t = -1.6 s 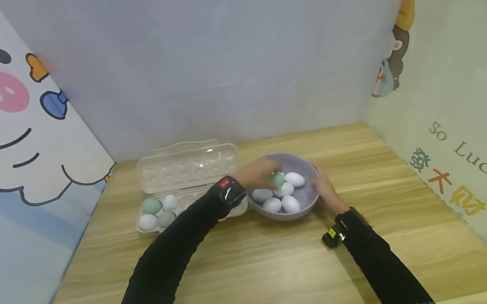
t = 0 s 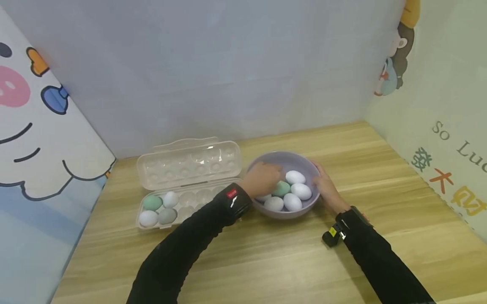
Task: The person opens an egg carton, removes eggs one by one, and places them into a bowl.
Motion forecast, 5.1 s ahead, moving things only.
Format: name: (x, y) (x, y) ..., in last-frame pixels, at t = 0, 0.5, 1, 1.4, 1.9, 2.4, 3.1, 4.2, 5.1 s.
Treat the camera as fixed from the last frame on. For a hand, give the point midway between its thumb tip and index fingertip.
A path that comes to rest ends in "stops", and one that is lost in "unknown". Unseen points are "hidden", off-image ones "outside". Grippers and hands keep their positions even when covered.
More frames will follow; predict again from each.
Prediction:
white egg: (170, 199) (171, 199) (171, 198) (171, 197) (172, 195) (189, 179) (205, 182) (272, 163) (283, 176)
left hand: (273, 182) (200, 175) (173, 192) (174, 196) (174, 193) (192, 181) (206, 183) (269, 164) (280, 175)

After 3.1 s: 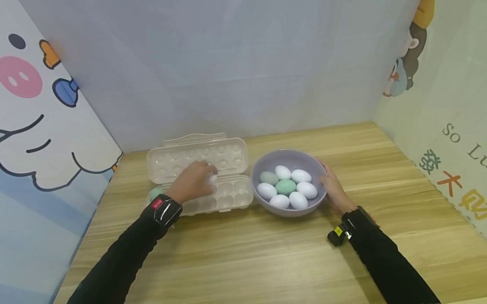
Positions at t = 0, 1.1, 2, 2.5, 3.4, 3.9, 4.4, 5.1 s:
white egg: (212, 178) (279, 161) (289, 174) stops
grey-green egg: (174, 209) (174, 209) (174, 209) (174, 209) (172, 207) (173, 205) (171, 190) (218, 170)
left hand: (213, 179) (276, 162) (286, 174) (266, 166) (170, 203) (174, 202) (171, 187) (215, 172)

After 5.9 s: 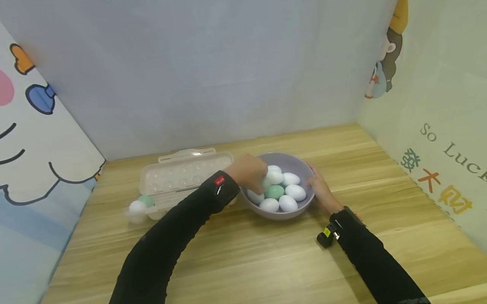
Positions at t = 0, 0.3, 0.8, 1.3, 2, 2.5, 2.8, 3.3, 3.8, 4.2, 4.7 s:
green egg: (146, 201) (146, 201) (146, 201) (146, 201) (145, 201) (144, 200) (156, 180) (234, 163) (294, 177) (297, 183) hidden
left hand: (255, 182) (259, 182) (262, 183) (196, 170) (147, 196) (149, 196) (160, 180) (235, 164) (289, 178) (291, 185) (293, 183)

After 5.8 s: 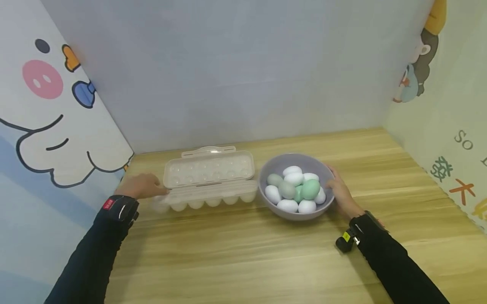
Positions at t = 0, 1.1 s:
white egg: (158, 196) (186, 166)
left hand: (165, 190) (191, 167)

